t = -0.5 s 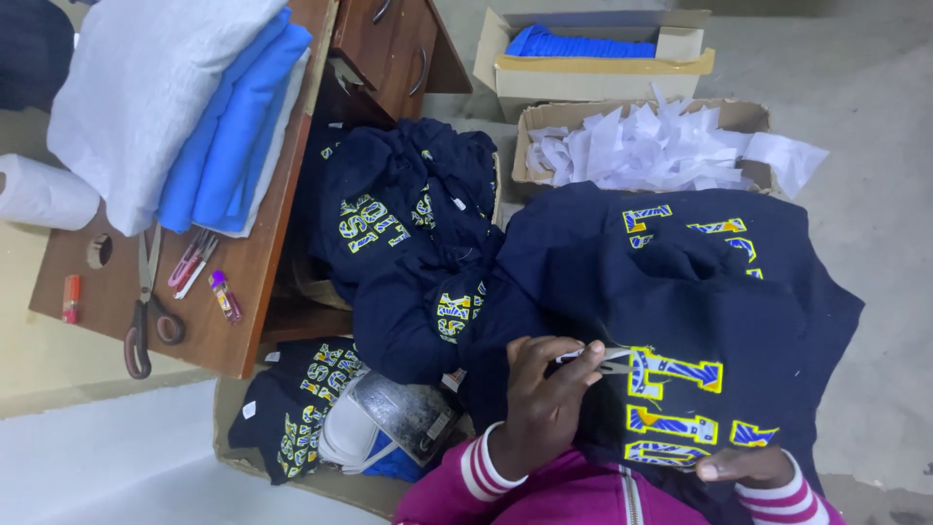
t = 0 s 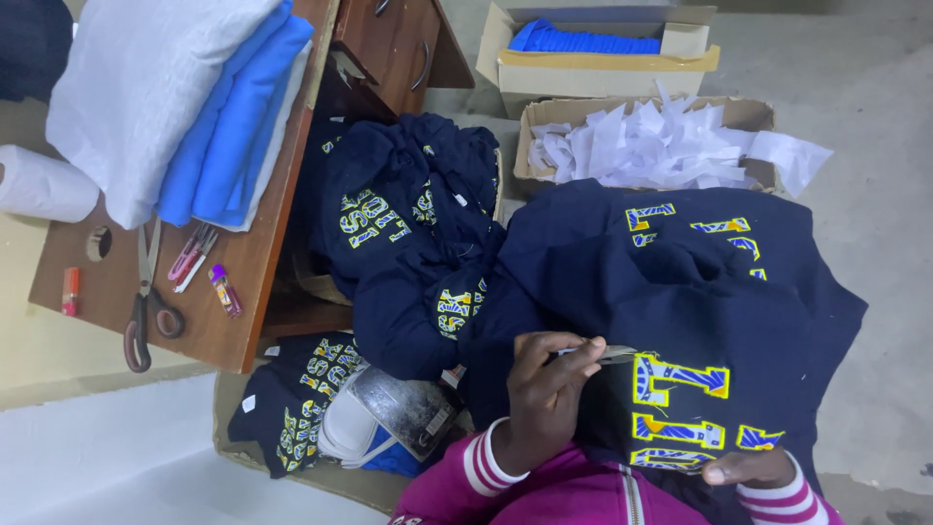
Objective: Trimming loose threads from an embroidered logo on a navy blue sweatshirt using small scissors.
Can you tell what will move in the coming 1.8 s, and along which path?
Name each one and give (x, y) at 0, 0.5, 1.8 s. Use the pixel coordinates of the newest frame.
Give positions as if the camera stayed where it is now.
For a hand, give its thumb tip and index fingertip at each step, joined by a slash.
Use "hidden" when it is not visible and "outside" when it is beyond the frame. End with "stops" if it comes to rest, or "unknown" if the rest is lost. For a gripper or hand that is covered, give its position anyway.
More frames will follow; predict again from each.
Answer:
navy sweatshirt with embroidered lettering: hidden (691, 357) (674, 326)
small metal thread snips: (606, 354) (571, 315) (612, 348)
left hand: (592, 357)/(600, 343) (559, 326)/(568, 297) (588, 334)/(628, 314)

